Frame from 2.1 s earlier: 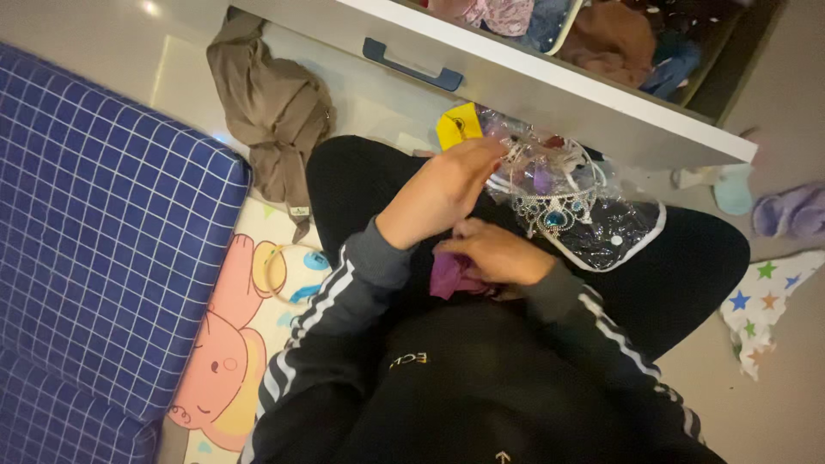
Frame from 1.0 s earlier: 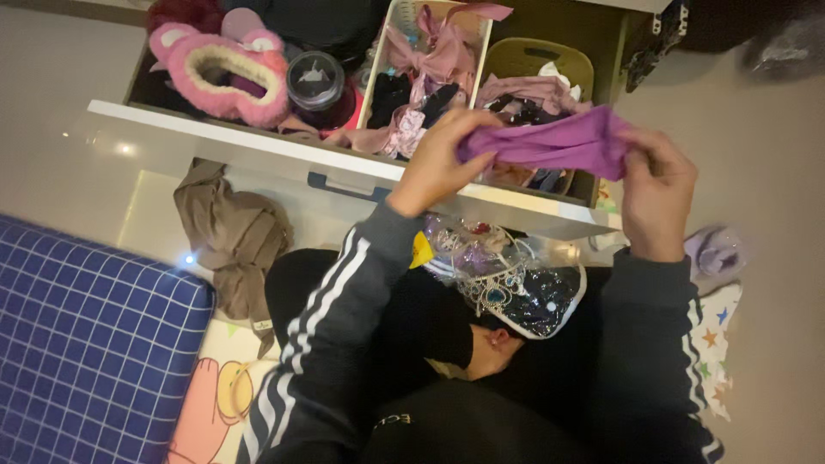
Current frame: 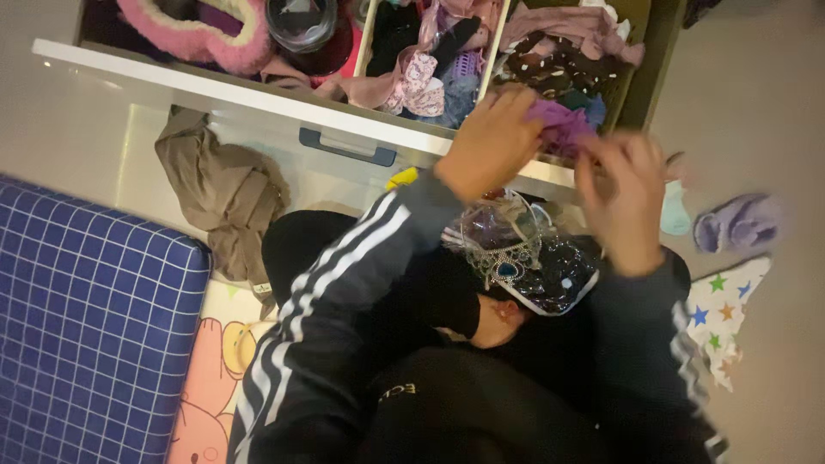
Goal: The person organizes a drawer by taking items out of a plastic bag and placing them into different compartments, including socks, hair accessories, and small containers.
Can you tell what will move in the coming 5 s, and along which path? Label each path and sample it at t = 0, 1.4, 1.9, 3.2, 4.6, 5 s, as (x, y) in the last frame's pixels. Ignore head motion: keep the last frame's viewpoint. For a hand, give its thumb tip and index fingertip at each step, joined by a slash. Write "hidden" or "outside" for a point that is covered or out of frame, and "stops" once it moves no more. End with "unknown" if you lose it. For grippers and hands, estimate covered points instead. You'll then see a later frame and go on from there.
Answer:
purple fabric headband: (558, 125) (542, 114) stops
beige flower headband: hidden (595, 144) (590, 3) (593, 12) stops
silver tiara with blue gems: (505, 255) (505, 255) (505, 255) (497, 261) (238, 192) (238, 192)
clear plastic drawstring bag: (522, 255) (522, 255) (522, 255) (522, 255) (522, 255) (516, 234)
left hand: (535, 147)/(534, 127) (553, 163)/(561, 153) outside (470, 268)/(474, 235) (300, 200)/(286, 181) (459, 233)/(461, 218)
right hand: (578, 165)/(578, 156) (650, 126)/(636, 134) outside (510, 259)/(503, 239) (318, 209)/(302, 185) (470, 256)/(473, 218)

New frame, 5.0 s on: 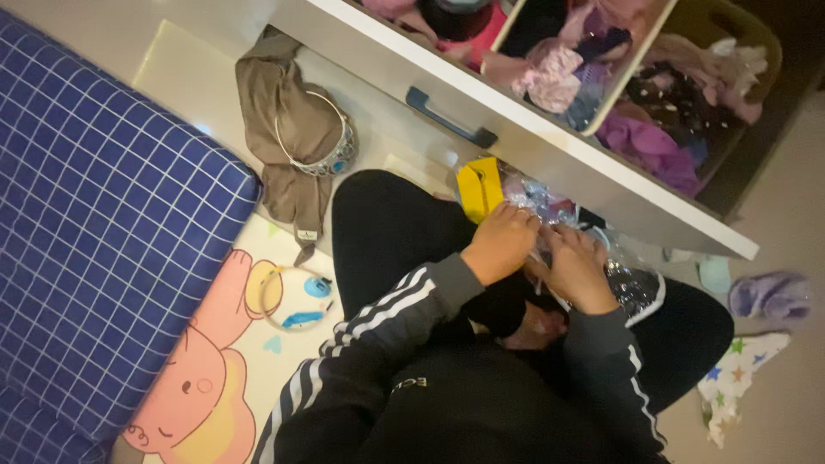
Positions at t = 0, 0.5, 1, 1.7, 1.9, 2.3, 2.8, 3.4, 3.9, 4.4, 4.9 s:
clear plastic drawstring bag: (580, 251) (571, 254) (582, 264) (611, 299) (602, 332) (547, 302) (584, 303) (584, 282) (592, 320) (561, 298) (571, 305)
left hand: (529, 236)/(533, 223) (537, 256)/(537, 248) (510, 244)/(514, 233) (490, 227)/(493, 212) (488, 225)/(491, 216) (613, 401)/(552, 319) (606, 312)/(623, 298) (697, 351)/(711, 335) (579, 320)/(586, 312) (459, 211)/(473, 196) (483, 206)/(495, 199)
right hand: (528, 262)/(540, 227) (539, 281)/(553, 255) (570, 279)/(571, 270) (600, 345)/(602, 331) (559, 369)/(563, 358) (448, 327)/(453, 321) (500, 448)/(481, 413) (607, 345)/(613, 313) (570, 302)/(580, 266) (510, 250)/(512, 209) (494, 242)/(495, 195)

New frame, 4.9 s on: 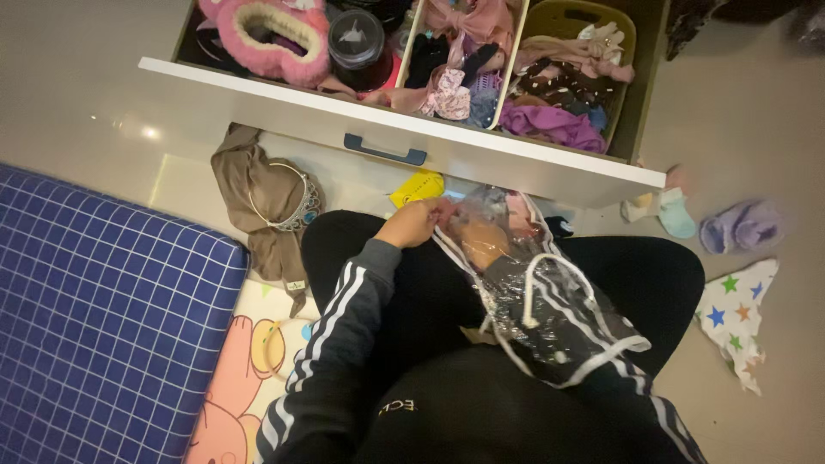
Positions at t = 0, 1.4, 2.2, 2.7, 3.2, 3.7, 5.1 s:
clear plastic drawstring bag: (535, 284) (556, 297) (566, 292) (577, 278) (575, 222) (623, 191) (675, 227)
pink fuzzy headband and grey bow bundle: hidden (540, 293) (557, 293) (611, 291) (724, 287) (769, 269) (697, 303)
black baby sock with daisy: hidden (490, 327) (544, 305) (603, 298) (691, 307) (796, 293) (689, 280)
pink baby sock with red toe and heel: (518, 215) hidden hidden (508, 297) (521, 259) (606, 230) (648, 273)
lilac and white cartoon baby sock: hidden hidden (459, 280) (469, 266) (468, 242) (522, 208) (593, 238)
left hand: (436, 217)/(446, 209) (460, 220)/(457, 226) (467, 221)/(466, 224) (461, 207)/(468, 219) (438, 177)/(447, 190) (479, 125)/(490, 133) (585, 157)/(586, 175)
right hand: (444, 242)/(432, 200) (535, 320)/(519, 241) (554, 307)/(543, 242) (624, 320)/(623, 258) (711, 314)/(741, 250) (759, 310)/(823, 266) (700, 325)/(730, 328)

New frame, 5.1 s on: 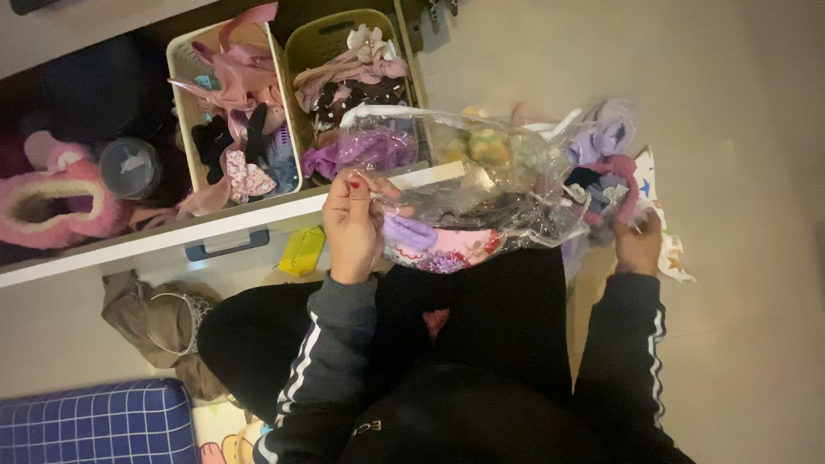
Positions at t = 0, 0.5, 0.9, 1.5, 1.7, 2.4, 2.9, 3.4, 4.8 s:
clear plastic drawstring bag: (470, 187) (485, 189) (467, 194) (474, 199) (477, 200) (455, 172) (408, 150) (394, 141) (414, 235)
pink baby sock with red toe and heel: (458, 245) (461, 252) (444, 262) (440, 254) (452, 262) (502, 206) (480, 145) (487, 119) (507, 235)
lilac and white cartoon baby sock: (410, 235) (414, 231) (400, 227) (413, 231) (419, 243) (437, 193) (401, 100) (404, 80) (507, 199)
left hand: (356, 176)/(374, 185) (375, 166)/(391, 171) (359, 151)/(379, 150) (375, 151)/(392, 149) (370, 156)/(389, 152) (328, 175)/(351, 170) (296, 195)/(319, 180) (309, 205)/(319, 189) (382, 244)/(353, 215)
right hand: (616, 216)/(644, 203) (554, 221)/(543, 205) (503, 260)/(471, 219) (437, 268)/(421, 195) (441, 247)/(429, 209) (457, 176)/(441, 158) (459, 121)/(412, 91) (442, 59)/(432, 50) (562, 171)/(534, 173)

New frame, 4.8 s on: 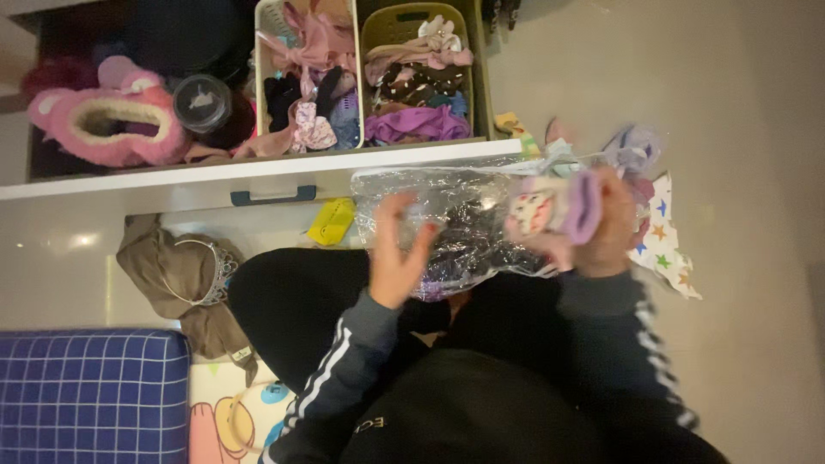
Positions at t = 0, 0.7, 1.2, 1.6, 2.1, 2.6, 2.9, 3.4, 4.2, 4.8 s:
clear plastic drawstring bag: (464, 226) (493, 273) stops
pink baby sock with red toe and heel: (548, 242) (474, 236) (439, 199) (419, 200) (354, 199) (401, 211) (409, 208) (460, 198) (467, 135) (430, 122)
lilac and white cartoon baby sock: (554, 210) (507, 223) (481, 245) (509, 290) (566, 233) (547, 208) (567, 204) (588, 177) (537, 194) (537, 194)
left hand: (429, 231)/(410, 198) (470, 241)/(466, 217) (437, 215)/(415, 186) (414, 213)/(392, 188) (347, 213)/(331, 201) (389, 225)/(374, 209) (399, 223)/(383, 205) (448, 215)/(433, 190) (418, 187)/(423, 180) (404, 153)/(406, 148)
right hand: (611, 191)/(583, 191) (554, 225)/(546, 235) (497, 264)/(508, 253) (511, 313)/(524, 299) (559, 256)/(588, 225) (538, 244)/(558, 207) (554, 242)/(585, 191) (581, 209)/(625, 159) (483, 144)/(473, 131) (446, 131)/(446, 109)

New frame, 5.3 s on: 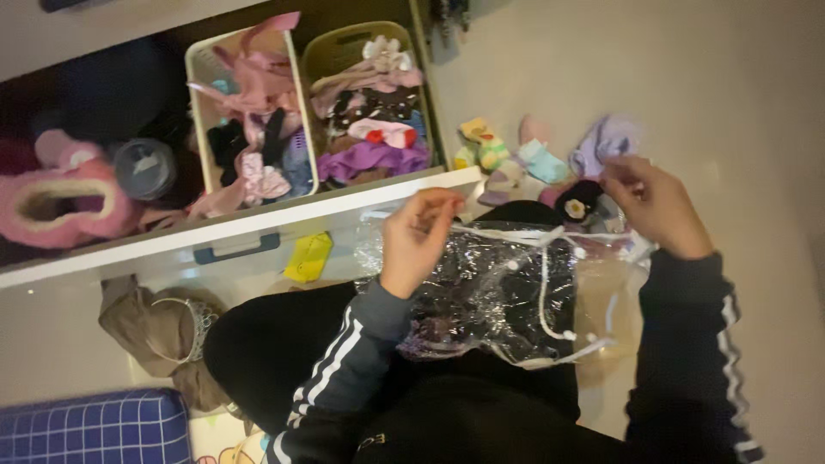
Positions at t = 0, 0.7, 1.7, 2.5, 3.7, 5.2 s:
clear plastic drawstring bag: (503, 294) (517, 288) (475, 283) (467, 295) stops
black baby sock with daisy: (579, 202) (586, 198) (496, 175) (486, 206) (462, 216) (433, 216)
black baby sock with daisy: hidden hidden hidden hidden (387, 226) (381, 246)
left hand: (446, 203)/(450, 193) (556, 234)/(560, 222) (448, 273)/(443, 247) (418, 224)/(418, 221) (374, 244)/(375, 224) (386, 257)/(379, 214)
right hand: (603, 183)/(602, 162) (561, 224)/(578, 190) (532, 199)/(533, 178) (508, 223)/(504, 200) (498, 232)/(486, 212) (457, 263)/(464, 252)

